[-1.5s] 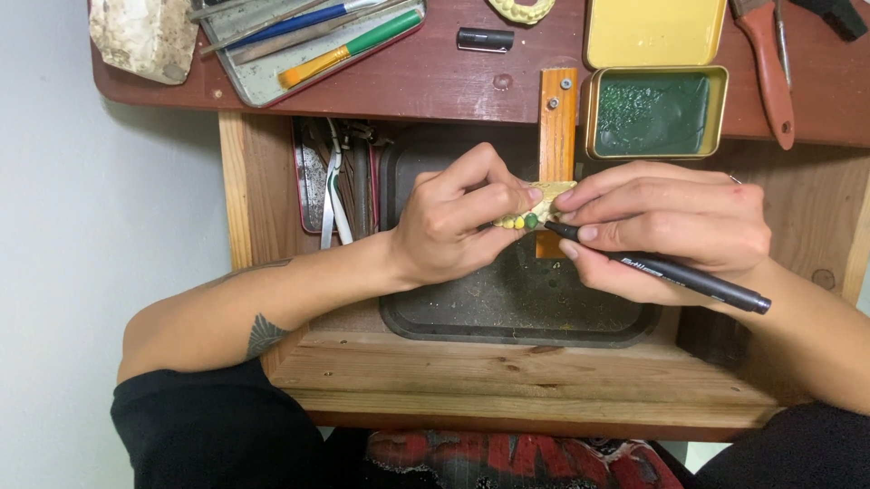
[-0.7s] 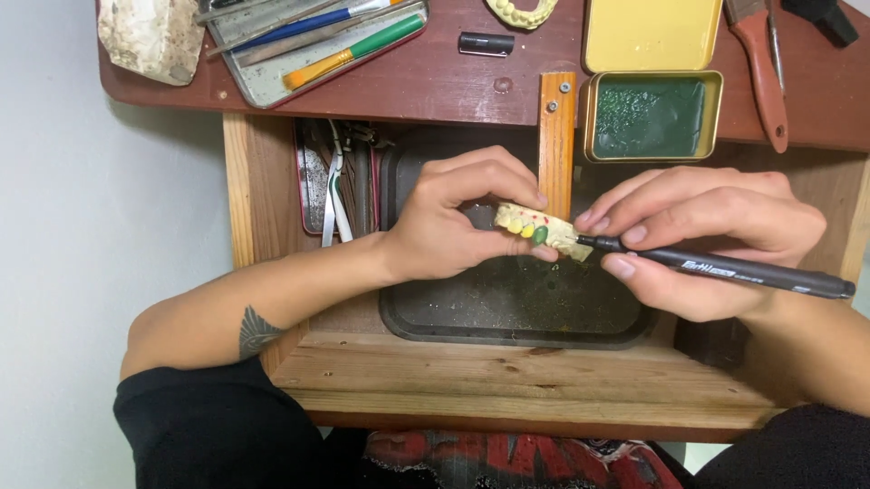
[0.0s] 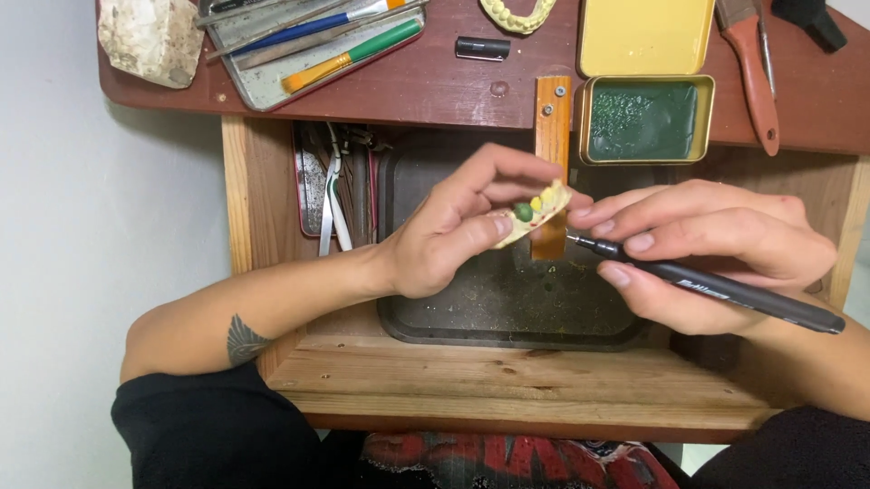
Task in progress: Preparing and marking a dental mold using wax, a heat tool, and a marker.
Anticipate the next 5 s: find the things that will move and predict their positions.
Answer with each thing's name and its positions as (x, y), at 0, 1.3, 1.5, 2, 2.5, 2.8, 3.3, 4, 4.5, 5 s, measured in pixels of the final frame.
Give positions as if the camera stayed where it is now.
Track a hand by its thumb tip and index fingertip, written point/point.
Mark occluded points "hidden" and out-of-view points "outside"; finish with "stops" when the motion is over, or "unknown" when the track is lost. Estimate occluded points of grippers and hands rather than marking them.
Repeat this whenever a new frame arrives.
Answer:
cream dental mold with green and yellow wax teeth: (533, 215) (523, 242) stops
black marker pen: (704, 283) (657, 274) (655, 272) (655, 268) (656, 266) (655, 268) (658, 266) (666, 262) (640, 292) (642, 290)
left hand: (517, 220)/(552, 174) (533, 246)/(547, 201) (532, 245)/(547, 201) (531, 246)/(547, 201) (531, 246)/(547, 201) (532, 246)/(547, 201) (532, 247)/(548, 201) (531, 244)/(547, 201) (529, 237)/(551, 202) (530, 237)/(551, 202)
right hand: (600, 271)/(627, 249) (560, 256)/(584, 247) (557, 254)/(582, 248) (559, 251)/(583, 246) (559, 247)/(588, 244) (560, 248)/(588, 246) (561, 245)/(587, 243) (567, 239)/(594, 237) (552, 255)/(577, 256) (556, 250)/(585, 254)

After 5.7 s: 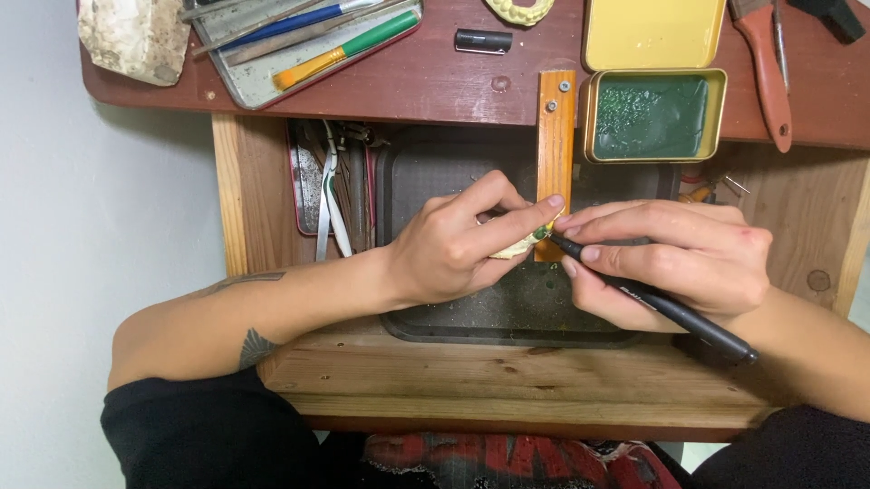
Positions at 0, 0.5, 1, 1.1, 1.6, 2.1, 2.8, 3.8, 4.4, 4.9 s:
black marker pen: (652, 296) (652, 296) (674, 274) (671, 271) (666, 275) (669, 274) (666, 277) (668, 267) (681, 262) (686, 265)
right hand: (560, 255)/(591, 260) (561, 255)/(593, 260) (569, 249)/(607, 246) (565, 250)/(606, 245) (563, 254)/(599, 248) (563, 254)/(602, 249) (563, 256)/(594, 251) (562, 242)/(599, 239) (573, 240)/(610, 238) (571, 239)/(619, 242)

